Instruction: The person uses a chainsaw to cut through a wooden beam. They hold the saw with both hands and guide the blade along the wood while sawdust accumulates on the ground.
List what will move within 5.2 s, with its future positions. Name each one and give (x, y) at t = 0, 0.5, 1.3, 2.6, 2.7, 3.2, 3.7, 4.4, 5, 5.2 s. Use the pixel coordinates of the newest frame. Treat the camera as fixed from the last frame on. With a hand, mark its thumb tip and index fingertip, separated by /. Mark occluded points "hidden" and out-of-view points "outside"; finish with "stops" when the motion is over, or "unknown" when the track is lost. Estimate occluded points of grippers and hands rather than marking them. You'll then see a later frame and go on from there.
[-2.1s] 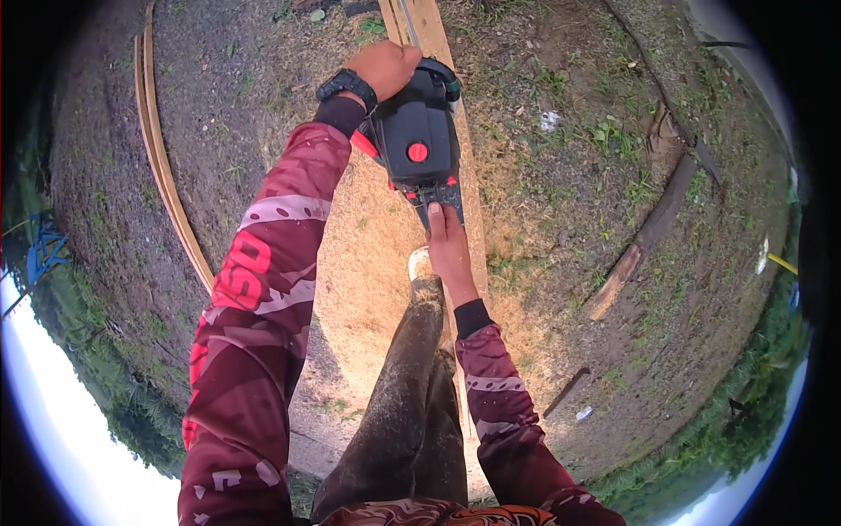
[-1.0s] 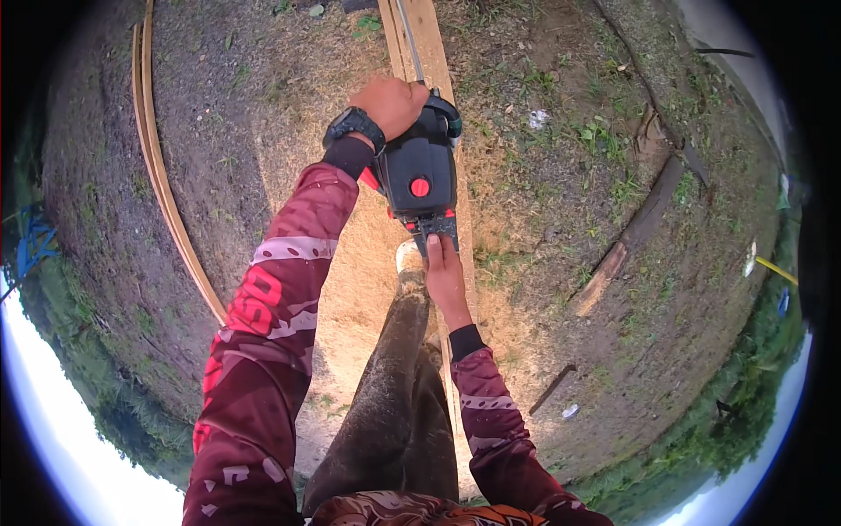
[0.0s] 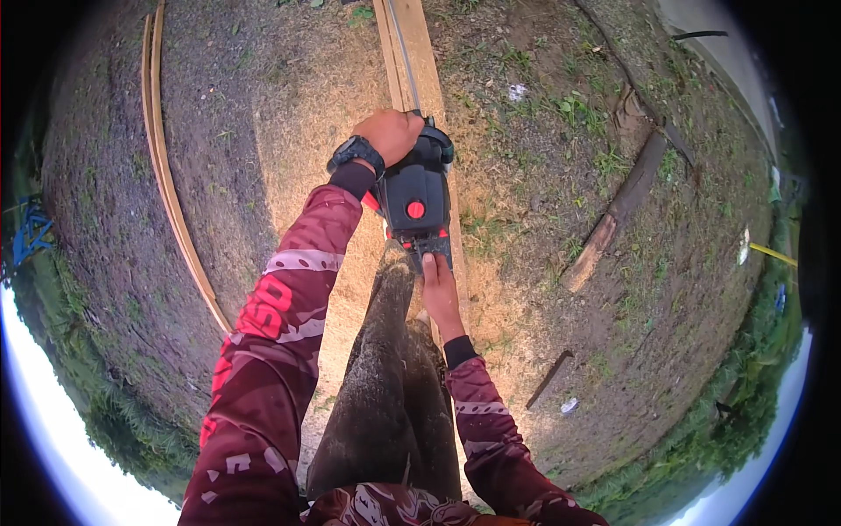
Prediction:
black and red chainsaw: (415, 191) (421, 237) (399, 122) (425, 251) (428, 263) (433, 303) (432, 314) (420, 233) (430, 299) (434, 318)
left hand: (413, 121)/(401, 128) (424, 168)/(410, 175) (394, 58)/(392, 57) (425, 191)/(417, 192) (428, 207)/(420, 207) (437, 254)/(426, 251) (436, 261)/(422, 261) (416, 168)/(413, 164) (434, 248)/(425, 245) (436, 272)/(428, 267)
right hand: (428, 254)/(423, 260) (432, 294)/(426, 296) (417, 192)/(415, 203) (436, 308)/(432, 307) (438, 318)/(434, 316) (443, 350)/(439, 348) (441, 359)/(436, 357) (433, 295)/(429, 299) (442, 349)/(437, 346) (444, 363)/(439, 360)

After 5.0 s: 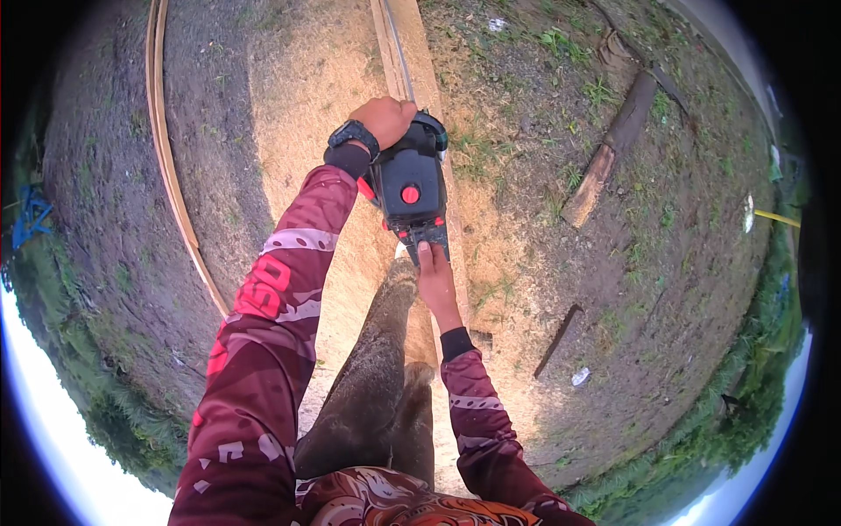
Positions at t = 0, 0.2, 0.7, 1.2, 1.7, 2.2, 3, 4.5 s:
black and red chainsaw: (409, 175) (415, 201) (425, 259) (431, 302) (425, 253) (406, 164) (420, 239) (429, 289)
left hand: (408, 109)/(400, 115) (413, 137)/(405, 139) (425, 199)/(414, 199) (434, 254)/(423, 251) (422, 192)/(413, 193) (403, 98)/(399, 95) (415, 172)/(410, 168) (429, 232)/(421, 228)
right hand: (426, 242)/(423, 248) (431, 265)/(427, 269) (439, 313)/(435, 312) (443, 346)/(439, 345) (437, 311)/(432, 310) (425, 241)/(423, 248) (435, 304)/(432, 306) (444, 346)/(442, 342)

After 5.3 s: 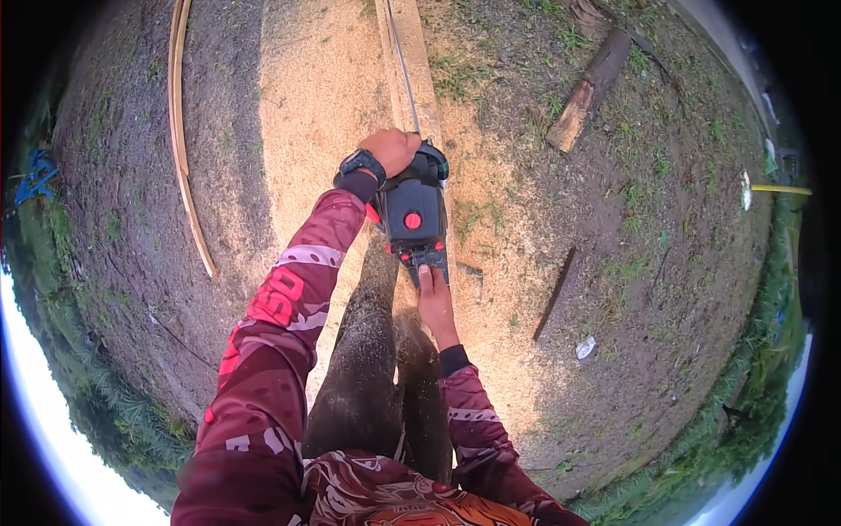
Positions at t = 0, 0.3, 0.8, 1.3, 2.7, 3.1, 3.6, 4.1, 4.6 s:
black and red chainsaw: (413, 203) (410, 223) (394, 128) (406, 167) (424, 303) (421, 289) (414, 261) (400, 170) (411, 220)
left hand: (412, 140)/(402, 145) (412, 155)/(403, 162) (392, 75)/(388, 76) (403, 105)/(396, 109) (423, 250)/(414, 257) (418, 231)/(409, 237) (417, 194)/(405, 204) (397, 112)/(392, 113) (411, 158)/(404, 159)
right hand: (424, 265)/(422, 269) (423, 282)/(419, 287) (408, 194)/(409, 208) (418, 232)/(416, 243) (434, 359)/(437, 351) (431, 345)/(432, 340) (428, 318)/(427, 317) (415, 238)/(414, 248) (425, 285)/(425, 290)

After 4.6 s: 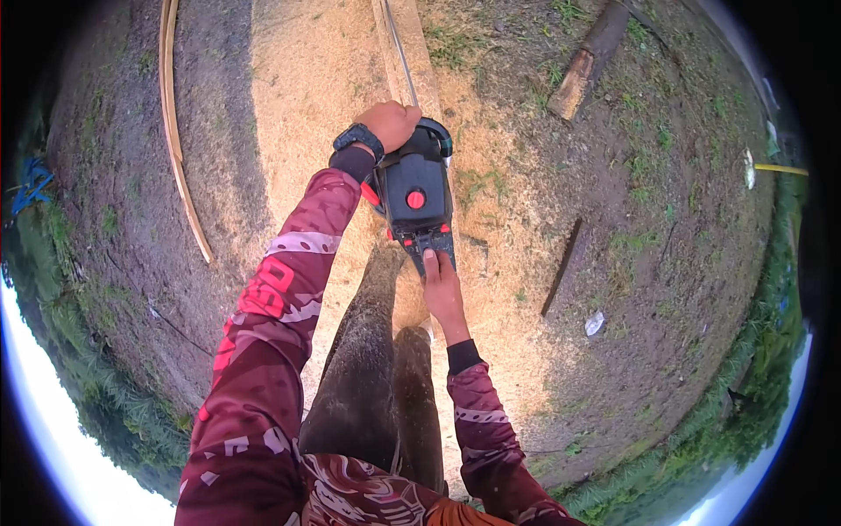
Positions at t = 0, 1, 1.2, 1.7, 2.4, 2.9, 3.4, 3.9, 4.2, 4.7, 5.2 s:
black and red chainsaw: (414, 180) (426, 264) (424, 262) (411, 167) (420, 214) (425, 261) (438, 296) (419, 218) (423, 242) (430, 285) (439, 320)
left hand: (412, 115)/(405, 118) (428, 195)/(415, 201) (427, 189)/(412, 196) (409, 96)/(404, 102) (420, 135)/(407, 145) (428, 190)/(420, 189) (434, 225)/(423, 227) (418, 147)/(409, 148) (424, 169)/(414, 170) (433, 213)/(423, 213) (438, 255)/(430, 252)
right hand: (431, 250)/(431, 257) (440, 323)/(436, 324) (439, 322)/(435, 324) (430, 245)/(430, 254) (438, 288)/(437, 292) (443, 329)/(441, 325) (447, 355)/(444, 352) (439, 296)/(437, 299) (441, 316)/(439, 317) (447, 350)/(444, 347) (451, 381)/(449, 375)

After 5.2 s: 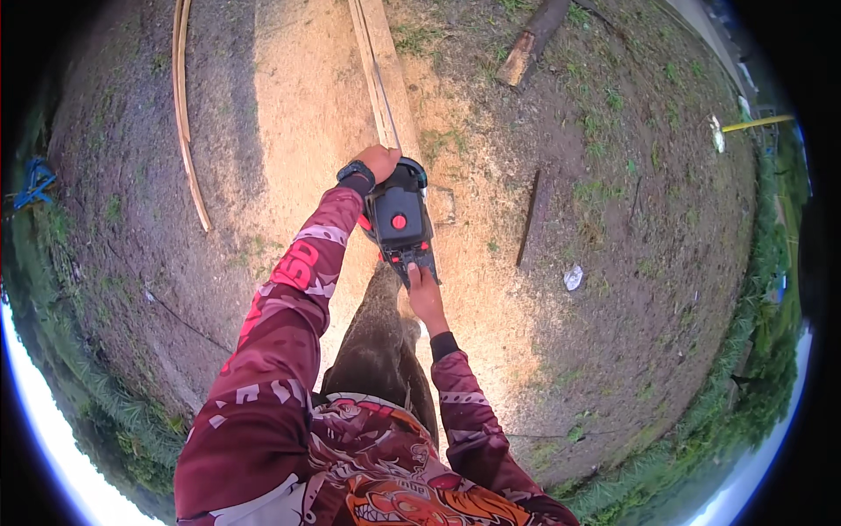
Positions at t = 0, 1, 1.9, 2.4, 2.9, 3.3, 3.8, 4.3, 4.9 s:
black and red chainsaw: (397, 208) (389, 199) (390, 183) (398, 224) (408, 261) (412, 285) (398, 242) (390, 197) (404, 250)
left hand: (392, 154)/(387, 157) (389, 143)/(381, 151) (390, 128)/(380, 137) (397, 166)/(389, 172) (406, 204)/(398, 208) (410, 234)/(404, 236) (400, 187)/(392, 191) (387, 150)/(381, 152) (401, 192)/(393, 197)
right hand: (413, 262)/(413, 268) (408, 252)/(408, 261) (405, 235)/(408, 244) (415, 277)/(416, 285) (424, 312)/(424, 314) unknown

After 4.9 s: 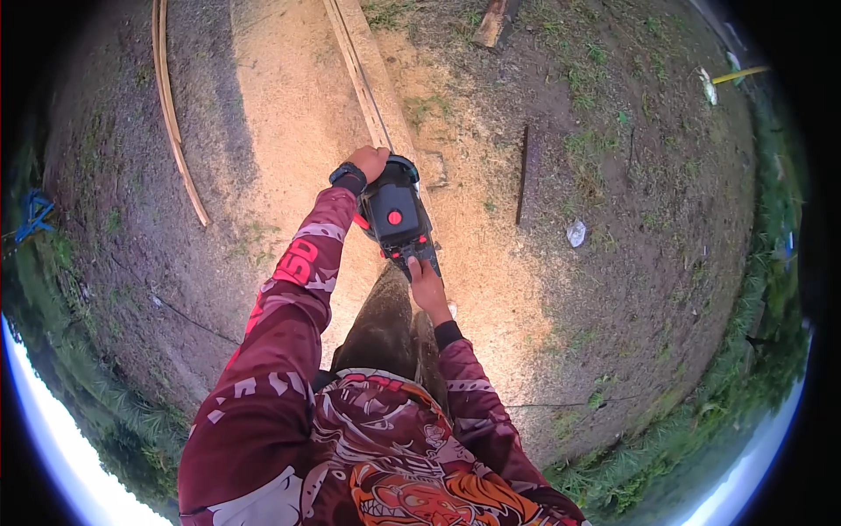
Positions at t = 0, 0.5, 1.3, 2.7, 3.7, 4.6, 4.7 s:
black and red chainsaw: (393, 204) (402, 239) (416, 282) (414, 274) (431, 309) (419, 274) (421, 285)
left hand: (384, 148)/(378, 155) (393, 183)/(387, 188) (409, 228)/(405, 231) (405, 221)/(402, 223) (424, 261)/(417, 262) (410, 222)/(402, 224) (415, 231)/(406, 234)
right hand: (413, 254)/(416, 262) (424, 289)/(426, 292) (437, 327)/(438, 327) (435, 323)/(436, 322) (448, 353)/(448, 349) (438, 325)/(440, 323) (441, 333)/(442, 331)

